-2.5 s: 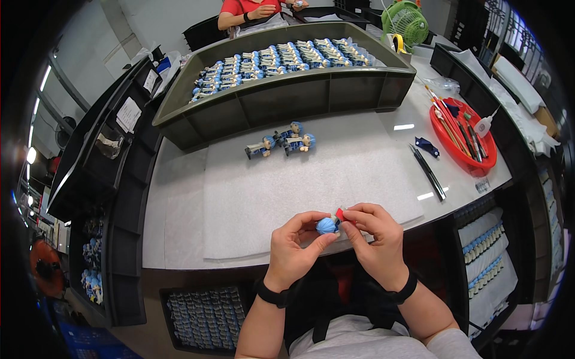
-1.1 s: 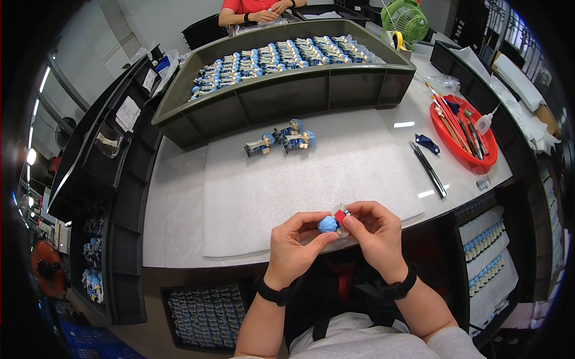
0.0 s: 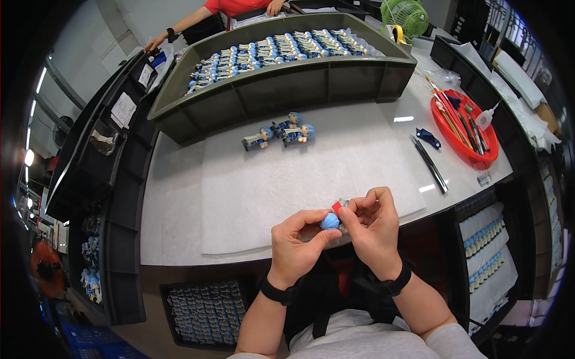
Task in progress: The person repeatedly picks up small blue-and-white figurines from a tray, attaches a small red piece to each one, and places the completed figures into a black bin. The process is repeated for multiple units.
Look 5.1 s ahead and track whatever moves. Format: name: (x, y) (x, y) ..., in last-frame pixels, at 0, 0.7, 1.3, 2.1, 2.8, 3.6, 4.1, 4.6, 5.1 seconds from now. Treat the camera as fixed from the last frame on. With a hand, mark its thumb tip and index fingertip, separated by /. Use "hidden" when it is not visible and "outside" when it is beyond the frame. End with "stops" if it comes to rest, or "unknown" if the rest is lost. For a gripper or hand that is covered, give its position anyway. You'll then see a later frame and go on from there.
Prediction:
blue-haired figurine with white cape: (333, 219) (333, 220) (333, 220) (335, 215) (320, 202) stops
small red block: (337, 206) (334, 205) (333, 207) (380, 172) stops
left hand: (338, 233)/(330, 213) (336, 230)/(329, 213) (336, 230)/(330, 214) (329, 230)/(325, 206) (307, 209)/(301, 186) stops
right hand: (343, 207)/(362, 203) (341, 202)/(360, 199) (342, 204)/(359, 199) (387, 173)/(399, 169) (335, 218)/(334, 189) unknown

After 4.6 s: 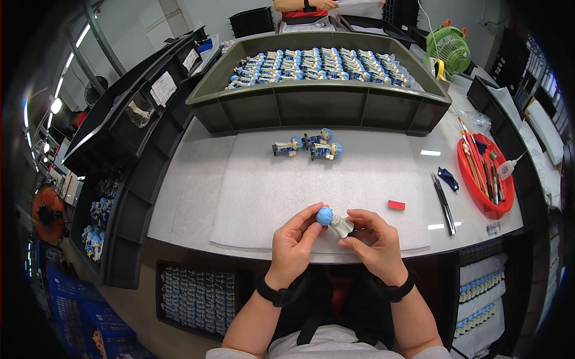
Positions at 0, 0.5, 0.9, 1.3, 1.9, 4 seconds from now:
right hand: (342, 241)/(348, 213) (341, 241)/(348, 213) (343, 245)/(350, 214) (344, 243)/(351, 212) (348, 243)/(347, 216) (509, 289)/(511, 286)

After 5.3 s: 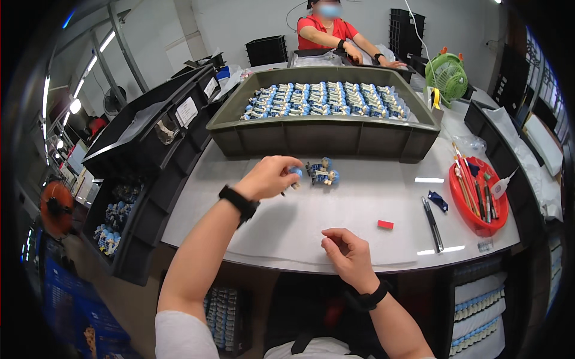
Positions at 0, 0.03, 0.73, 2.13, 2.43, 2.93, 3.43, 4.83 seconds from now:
blue-haired figurine with white cape: (291, 178) (295, 184) (319, 226) (318, 227) (318, 227) (318, 227) (321, 228) (319, 232)
left hand: (298, 177)/(300, 166) (301, 183)/(303, 172) (313, 221)/(316, 209) (309, 224)/(315, 214) (309, 223)/(316, 212) (312, 228)/(314, 212) (315, 230)/(316, 211) (333, 247)/(324, 212)
right hand: (325, 241)/(325, 235) (328, 240)/(328, 234) (330, 243)/(329, 227) (331, 243)/(331, 226) (330, 244)/(332, 226) (328, 249)/(336, 222) (328, 250)/(340, 222) (389, 244)/(384, 227)

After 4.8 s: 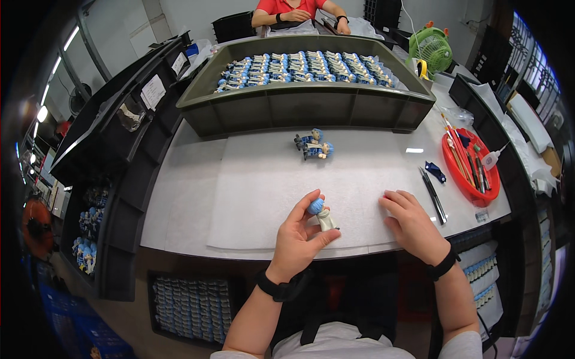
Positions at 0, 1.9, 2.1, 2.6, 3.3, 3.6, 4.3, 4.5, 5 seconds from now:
blue-haired figurine with white cape: (323, 215) (338, 230) (338, 229) (340, 231) (339, 230) (337, 229) (334, 225) stops
small red block: hidden (334, 227) (332, 225) (340, 230) (339, 229) (351, 227) (387, 198) stops
left hand: (335, 229)/(320, 191) (346, 252)/(341, 209) (346, 253)/(341, 209) (345, 253)/(342, 211) (345, 253)/(341, 210) (343, 252)/(339, 209) (345, 250)/(334, 202) (345, 252)/(330, 202) (343, 250)/(328, 207)
right hand: (391, 219)/(385, 202) (345, 226)/(351, 224) (344, 225)/(349, 223) (348, 229)/(354, 228) (352, 227)/(357, 230) (362, 227)/(370, 228) (395, 203)/(398, 195) (364, 227)/(364, 211) (377, 219)/(376, 199)

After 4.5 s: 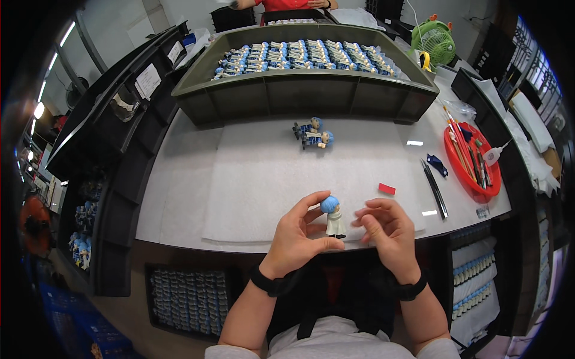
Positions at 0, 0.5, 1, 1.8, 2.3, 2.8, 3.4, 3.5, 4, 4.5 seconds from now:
blue-haired figurine with white cape: (332, 216) (332, 217) (332, 219) (332, 213) (335, 211) (325, 212) (329, 217) (330, 218) (379, 216) (507, 273)
small red block: (386, 189) (386, 189) (387, 209) stops
left hand: (345, 246)/(330, 193) (343, 243)/(328, 198) (344, 243)/(329, 201) (319, 210)/(317, 191) (321, 215)/(322, 195) (312, 207)/(317, 194) (318, 220)/(318, 195) (320, 221)/(319, 195) (296, 206)/(296, 186) (282, 206)/(283, 191)
right hand: (365, 220)/(365, 203) (377, 211)/(377, 191) (387, 211)/(390, 195) (334, 235)/(347, 199) (339, 233)/(354, 198) (343, 229)/(353, 197) (349, 222)/(348, 199) (344, 226)/(347, 200) (381, 224)/(387, 196) (502, 276)/(507, 274)

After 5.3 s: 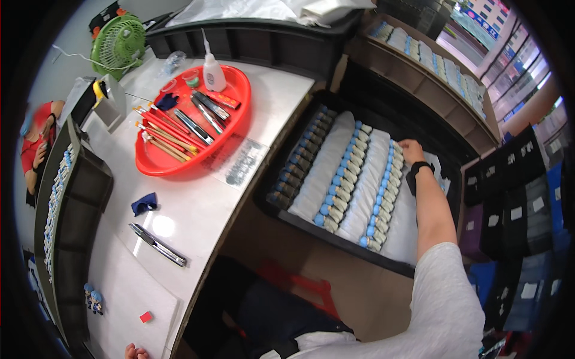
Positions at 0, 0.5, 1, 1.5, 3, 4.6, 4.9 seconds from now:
white liner sheet: (406, 220) (406, 220) (406, 220) (406, 220) (406, 220) (407, 189) (392, 177)
right hand: (403, 149)/(399, 143) (389, 230)/(380, 224) (391, 231)/(376, 229) (389, 230)/(377, 229) (392, 192)/(388, 189) (379, 202)/(387, 181) (350, 202)/(360, 182)

